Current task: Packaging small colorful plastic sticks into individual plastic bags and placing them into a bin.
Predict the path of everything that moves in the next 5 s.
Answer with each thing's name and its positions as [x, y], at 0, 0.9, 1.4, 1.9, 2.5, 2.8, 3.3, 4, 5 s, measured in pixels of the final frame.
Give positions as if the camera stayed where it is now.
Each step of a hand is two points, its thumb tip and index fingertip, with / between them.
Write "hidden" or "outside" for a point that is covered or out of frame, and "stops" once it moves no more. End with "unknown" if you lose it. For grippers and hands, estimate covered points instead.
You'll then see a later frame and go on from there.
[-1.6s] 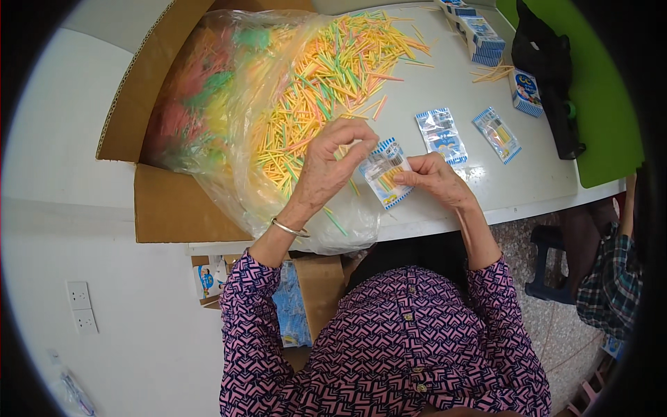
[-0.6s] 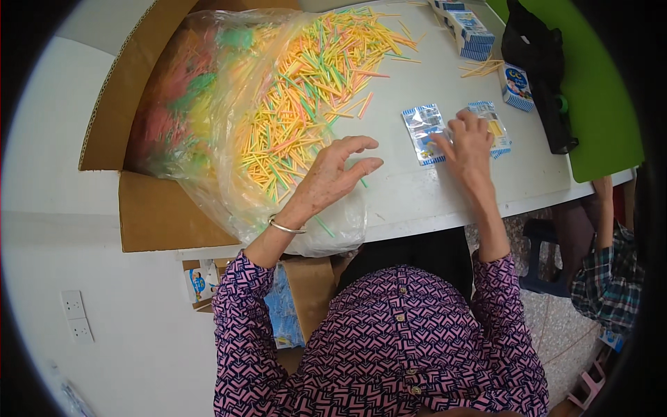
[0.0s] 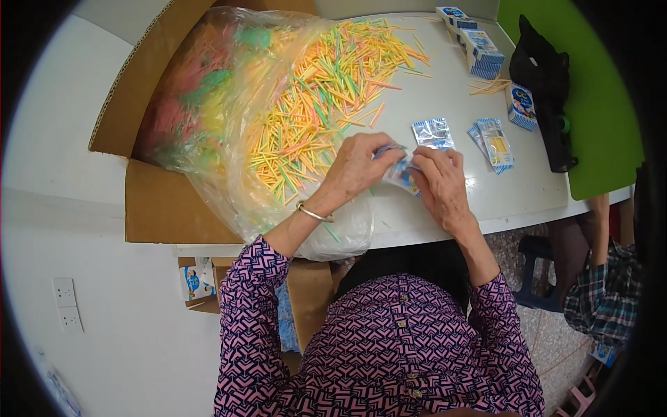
small blue-and-white plastic bag: [401, 171] [394, 169] [393, 171] [393, 172] [360, 111] [291, 110] [279, 131] [349, 113] [351, 163]
bunch of colorful plastic sticks: hidden hidden hidden hidden [288, 149] [306, 171] [310, 181] [297, 127] [290, 128]
left hand: [401, 154]/[395, 146] [332, 106]/[330, 99] [303, 138]/[300, 121] [293, 121]/[291, 116] [288, 126]/[296, 130] [308, 145]/[317, 140] [321, 165]/[327, 159] [314, 125]/[313, 130] [269, 104]/[291, 111]
right hand: [416, 171]/[417, 159] [408, 171]/[409, 179] [406, 171]/[409, 180] [406, 172]/[409, 180] [373, 115]/[366, 123] [303, 108]/[297, 116] [293, 129]/[291, 140] [362, 115]/[352, 119] [364, 163]/[360, 171]

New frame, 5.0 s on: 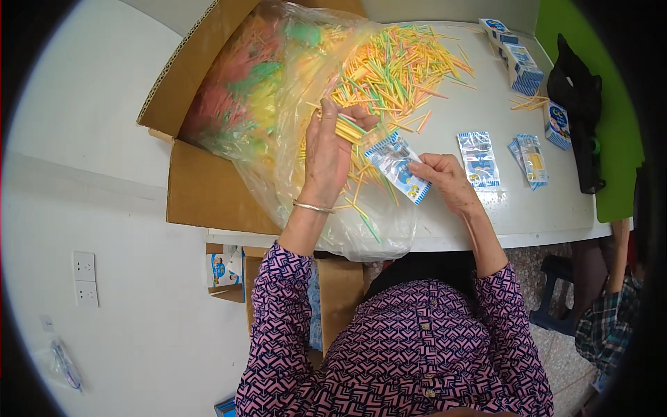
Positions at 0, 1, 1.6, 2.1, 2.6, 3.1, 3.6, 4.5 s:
small blue-and-white plastic bag: [399, 167] [409, 193] [411, 187] [416, 188] [422, 189] [470, 169] [537, 161] [537, 161]
small blue-and-white plastic bag: [478, 161] [478, 161] [478, 161] [478, 161] [478, 161] [478, 161] [478, 161] [429, 188]
bunch of colorful plastic sticks: [344, 126] [377, 164] [404, 189] [412, 192] [418, 195] [466, 179] hidden hidden
left hand: [325, 101]/[345, 110] [377, 149]/[383, 151] [388, 157]/[396, 141] [415, 175]/[415, 147] [420, 184]/[421, 148] [426, 163]/[425, 135] [409, 172]/[407, 160] [419, 180]/[420, 176]
right hand: [411, 167]/[406, 176] [414, 186]/[405, 190] [418, 187]/[405, 187] [419, 192]/[411, 191] [425, 195]/[414, 192] [474, 179]/[469, 178] [499, 157]/[512, 148] [438, 188]/[441, 178]

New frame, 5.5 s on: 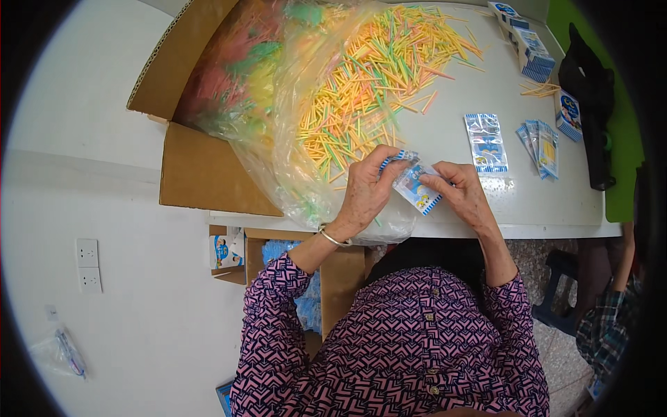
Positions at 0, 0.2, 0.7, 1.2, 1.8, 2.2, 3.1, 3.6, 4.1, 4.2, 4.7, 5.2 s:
small blue-and-white plastic bag: [416, 183] [409, 185] [373, 225] [376, 226] [379, 230] [377, 227] [371, 223] [396, 171] [404, 180] [406, 179] [399, 191] [400, 190]
bunch of colorful plastic sticks: hidden hidden hidden hidden [338, 113] [350, 135] [356, 137] [346, 120] [347, 140] [338, 135] [368, 155] [362, 156]
left hand: [402, 165]/[401, 160] [392, 170]/[393, 159] [337, 159]/[353, 137] [356, 145]/[366, 130] [350, 107]/[352, 103] [361, 126]/[361, 126] [366, 124]/[370, 127] [327, 96]/[344, 100] [333, 113]/[355, 122] [327, 112]/[354, 121] [355, 123]/[389, 136] [364, 145]/[387, 152]
right hand: [425, 178]/[424, 182] [418, 186]/[419, 188] [387, 224]/[386, 217] [388, 223]/[387, 216] [388, 222]/[387, 214] [387, 222]/[387, 214] [389, 214]/[390, 210] [414, 172]/[408, 176] [422, 180]/[417, 187] [423, 181]/[420, 188] [418, 190]/[417, 193] [417, 192]/[417, 191]

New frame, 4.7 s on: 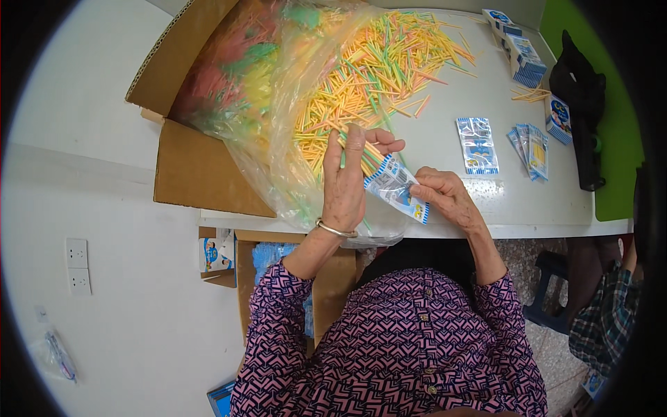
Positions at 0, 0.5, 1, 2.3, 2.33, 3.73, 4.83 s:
small blue-and-white plastic bag: [398, 189] [396, 188] [397, 195] [366, 159] [366, 161] [424, 158] [401, 190]
bunch of colorful plastic sticks: [365, 155] [359, 156] [360, 165] [369, 175] [369, 176] [423, 164] [400, 196]
left hand: [353, 123]/[385, 137] [361, 145]/[383, 153] [365, 161]/[376, 162] [356, 143]/[351, 128] [361, 145]/[356, 132] [365, 181]/[369, 171] [384, 138]/[375, 101]
right hand: [413, 191]/[411, 194] [411, 193]/[410, 193] [410, 196]/[407, 192] [385, 159]/[375, 147] [386, 159]/[374, 146] [425, 165]/[417, 164] [405, 196]/[401, 202]

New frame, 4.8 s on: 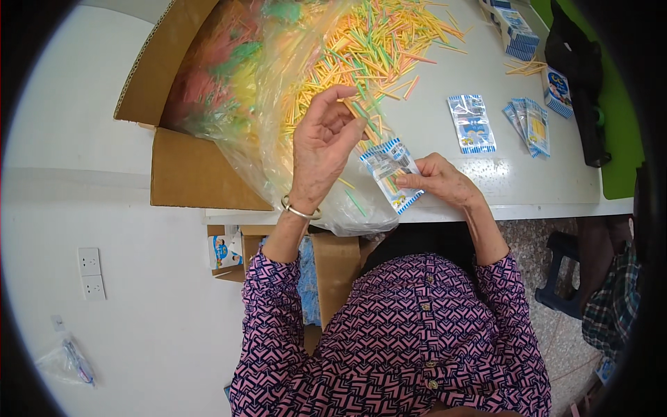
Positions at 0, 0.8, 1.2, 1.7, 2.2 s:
small blue-and-white plastic bag: [394, 175] [397, 172] [409, 163] [540, 122] [541, 128]
bunch of colorful plastic sticks: [394, 181] [394, 179] [408, 170] [538, 127] hidden
left hand: [366, 123]/[353, 87] [387, 149]/[382, 121] [405, 149]/[396, 116] [403, 161]/[396, 130] [410, 169]/[412, 149]
right hand: [398, 181]/[396, 187] [399, 178]/[390, 183] [411, 167]/[402, 169] [539, 129]/[538, 126] [477, 132]/[490, 125]

